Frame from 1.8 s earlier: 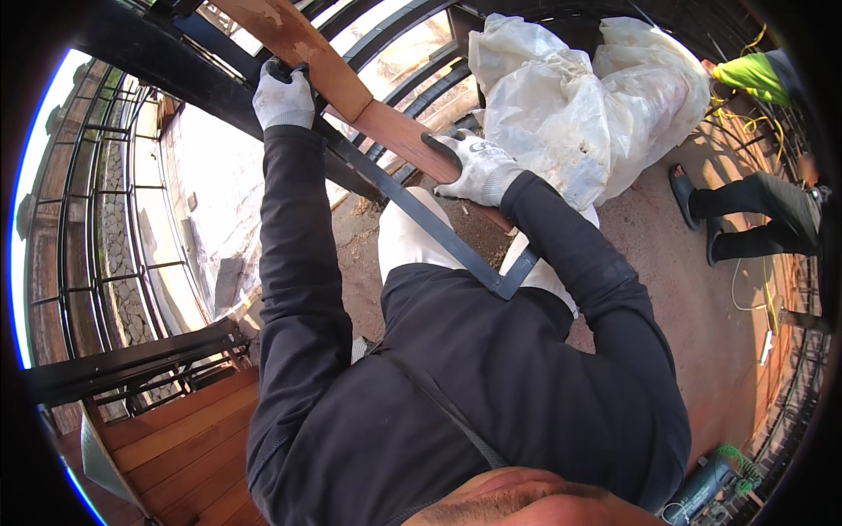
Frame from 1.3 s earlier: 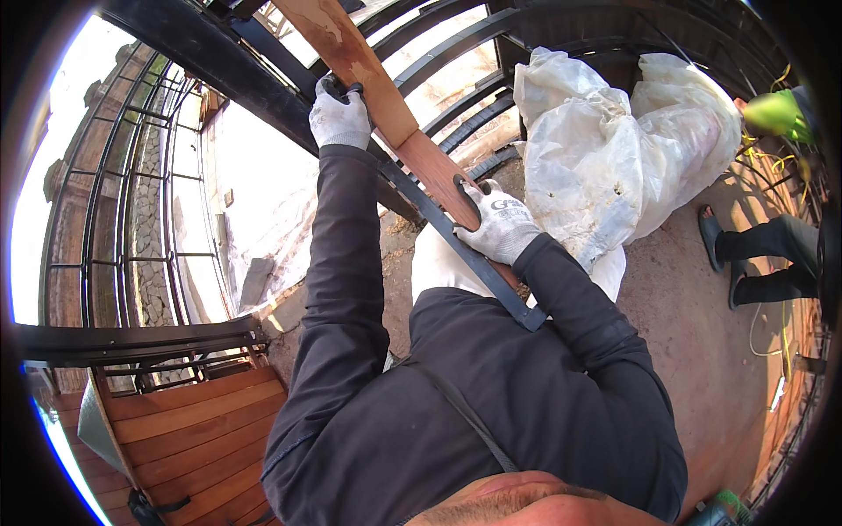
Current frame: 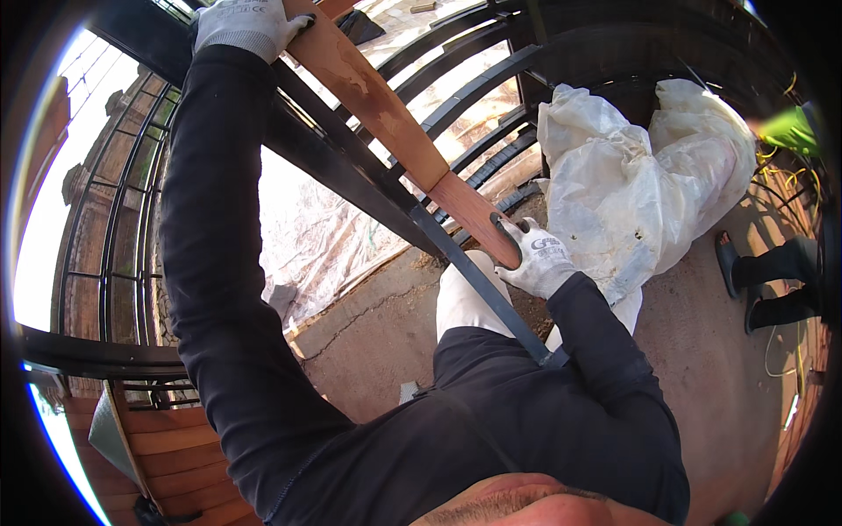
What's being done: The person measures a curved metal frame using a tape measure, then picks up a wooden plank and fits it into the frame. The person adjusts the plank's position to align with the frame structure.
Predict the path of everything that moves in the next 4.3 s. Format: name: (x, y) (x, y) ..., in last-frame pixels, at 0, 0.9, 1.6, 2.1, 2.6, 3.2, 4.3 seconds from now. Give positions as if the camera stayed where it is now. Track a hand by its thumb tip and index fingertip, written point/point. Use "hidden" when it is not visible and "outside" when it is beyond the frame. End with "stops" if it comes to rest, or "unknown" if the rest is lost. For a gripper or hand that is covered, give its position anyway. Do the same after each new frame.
long brown wooden plank: (368, 95) (367, 110) (363, 112) (366, 112) (370, 115) (370, 117) hidden
short reddish wooden plank: (476, 217) (471, 222) (516, 217) (492, 236) stops
left hand: (303, 18)/outside (312, 37)/outside stops
right hand: (505, 269)/(506, 218) (501, 274)/(505, 223) (567, 295)/(565, 232) (550, 319)/(544, 257) (550, 315)/(545, 256) (553, 312)/(544, 256) (555, 308)/(548, 257)

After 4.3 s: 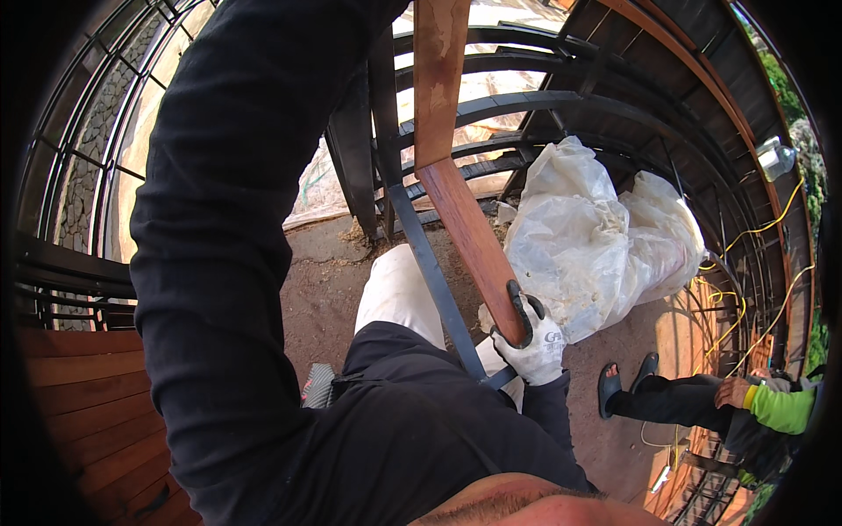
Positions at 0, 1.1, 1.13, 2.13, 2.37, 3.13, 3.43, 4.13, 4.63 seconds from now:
long brown wooden plank: hidden (439, 74) (438, 73) (438, 68) (438, 67) (438, 61) (439, 65) (432, 65) (438, 57)
short reddish wooden plank: (474, 245) (474, 247) (474, 246) (476, 246) (475, 244) (455, 225) stops
right hand: (502, 334)/(518, 286) (502, 339)/(517, 290) (502, 339)/(517, 289) (499, 337)/(518, 286) (502, 334)/(522, 284) (472, 293)/(492, 243) (461, 291)/(482, 242) stops

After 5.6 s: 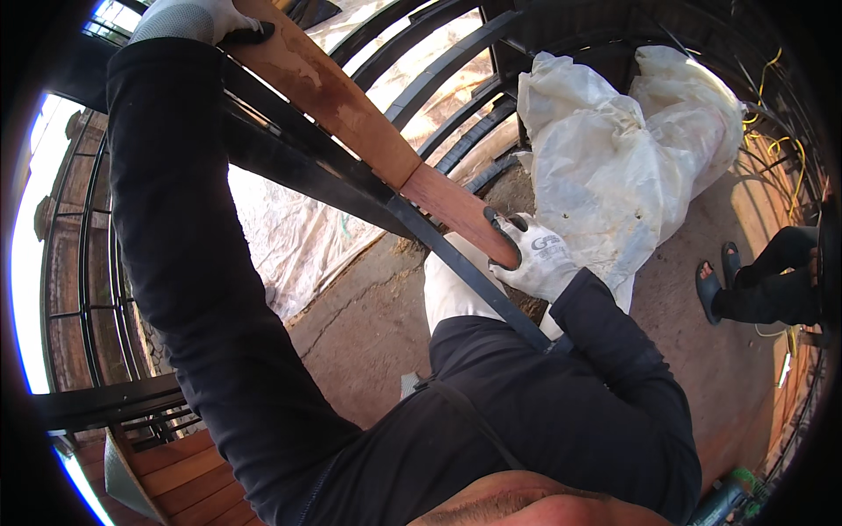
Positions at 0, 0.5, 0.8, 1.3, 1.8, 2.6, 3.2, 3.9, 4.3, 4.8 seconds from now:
long brown wooden plank: (331, 103) (330, 93) (326, 98) (327, 83) (472, 257) (663, 212) (644, 174) (654, 213) stops
short reddish wooden plank: (460, 213) (460, 211) (458, 214) (478, 179) (584, 200) (633, 188) hidden hidden hidden hidden
left hand: (257, 29)/outside (262, 0)/outside outside unknown
right hand: (497, 265)/(499, 217) (497, 267)/(501, 215) (491, 271)/(496, 220) (500, 245)/(512, 195) (589, 288)/(588, 225) (629, 271)/(670, 218) (628, 223)/(655, 184) (622, 372)/(630, 362) (619, 430)/(622, 430) outside

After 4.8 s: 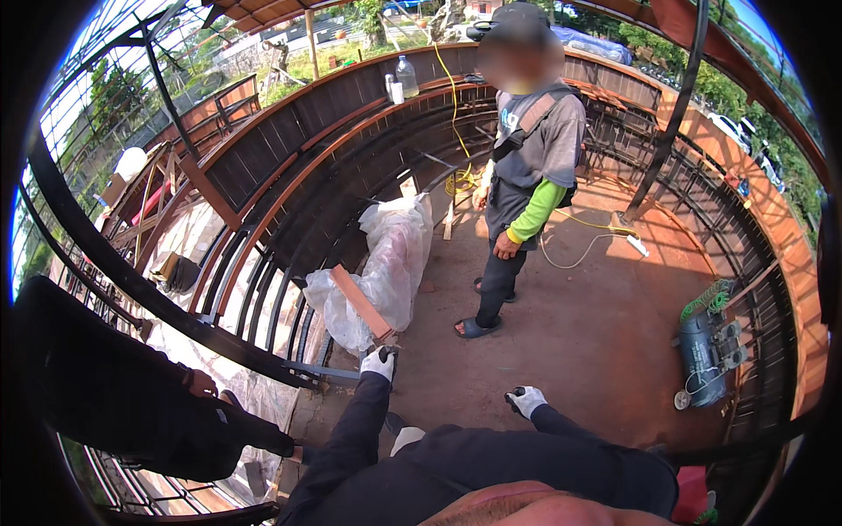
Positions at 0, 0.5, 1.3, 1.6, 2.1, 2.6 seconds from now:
left hand: (390, 354)/(388, 352) (458, 57)/(456, 39) (476, 42)/(479, 30) (477, 42)/(481, 30) (461, 38)/(466, 24) (461, 37)/(468, 24)
right hand: (504, 392)/(510, 396) (534, 99)/(537, 86) (500, 44)/(494, 27) (500, 46)/(494, 29) (503, 46)/(497, 30) (525, 51)/(518, 34)

